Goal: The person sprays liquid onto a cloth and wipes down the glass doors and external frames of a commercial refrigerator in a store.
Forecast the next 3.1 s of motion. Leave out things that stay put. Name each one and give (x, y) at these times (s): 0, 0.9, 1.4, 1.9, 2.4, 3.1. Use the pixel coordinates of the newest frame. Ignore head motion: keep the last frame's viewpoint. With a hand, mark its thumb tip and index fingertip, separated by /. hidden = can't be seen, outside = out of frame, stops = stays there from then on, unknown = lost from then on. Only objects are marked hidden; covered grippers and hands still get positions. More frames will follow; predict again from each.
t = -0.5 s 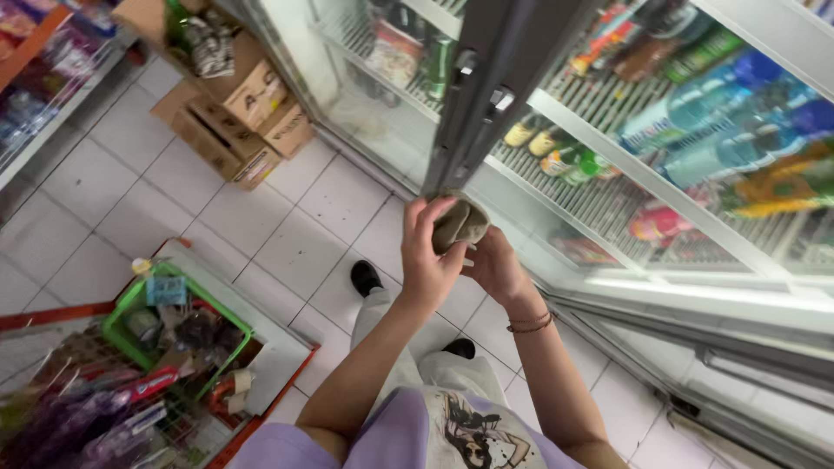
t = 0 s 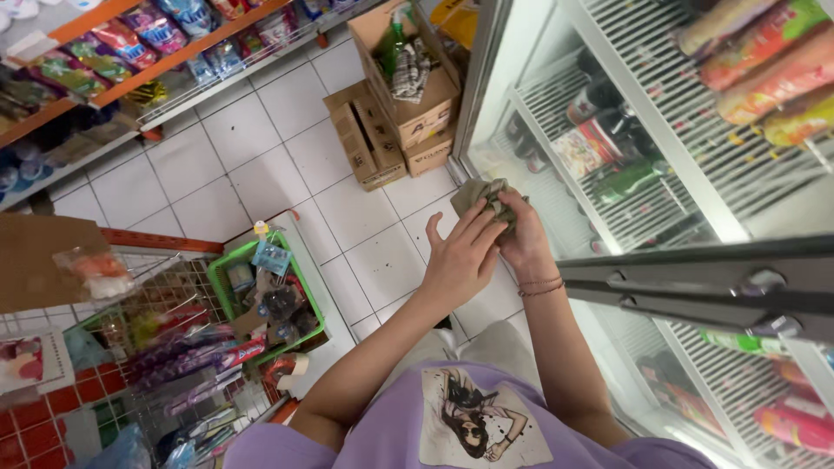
olive-green cloth: (485, 202) (408, 46) (414, 68) hidden hidden hidden
black-and-white checkered cloth: (410, 70) (410, 70) (392, 69) (379, 43) (436, 17) (508, 180)
left hand: (494, 250)/(503, 224) (386, 56)/(386, 50) (381, 57)/(383, 56) (361, 22)/(364, 11) outside (473, 132)/(505, 117)
right hand: (503, 192)/(495, 188) (407, 40)/(414, 41) (409, 65)/(415, 63) (398, 5)/(386, 10) outside (495, 163)/(513, 144)

